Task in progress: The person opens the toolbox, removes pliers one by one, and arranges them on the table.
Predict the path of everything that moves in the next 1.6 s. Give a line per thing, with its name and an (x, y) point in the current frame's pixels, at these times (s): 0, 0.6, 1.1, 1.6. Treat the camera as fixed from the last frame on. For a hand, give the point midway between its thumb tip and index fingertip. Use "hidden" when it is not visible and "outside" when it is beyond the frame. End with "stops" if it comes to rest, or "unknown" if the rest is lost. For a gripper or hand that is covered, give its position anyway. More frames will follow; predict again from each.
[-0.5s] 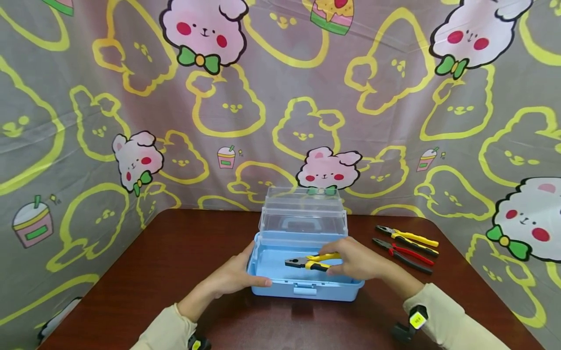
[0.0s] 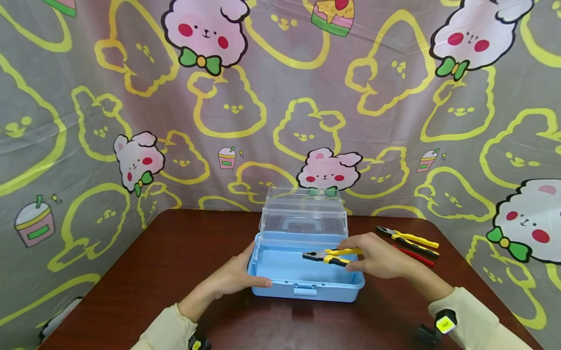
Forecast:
yellow and black pliers: (330, 257) (359, 253) (384, 256) (396, 264)
right hand: (340, 260) (368, 258) (390, 263) (402, 271)

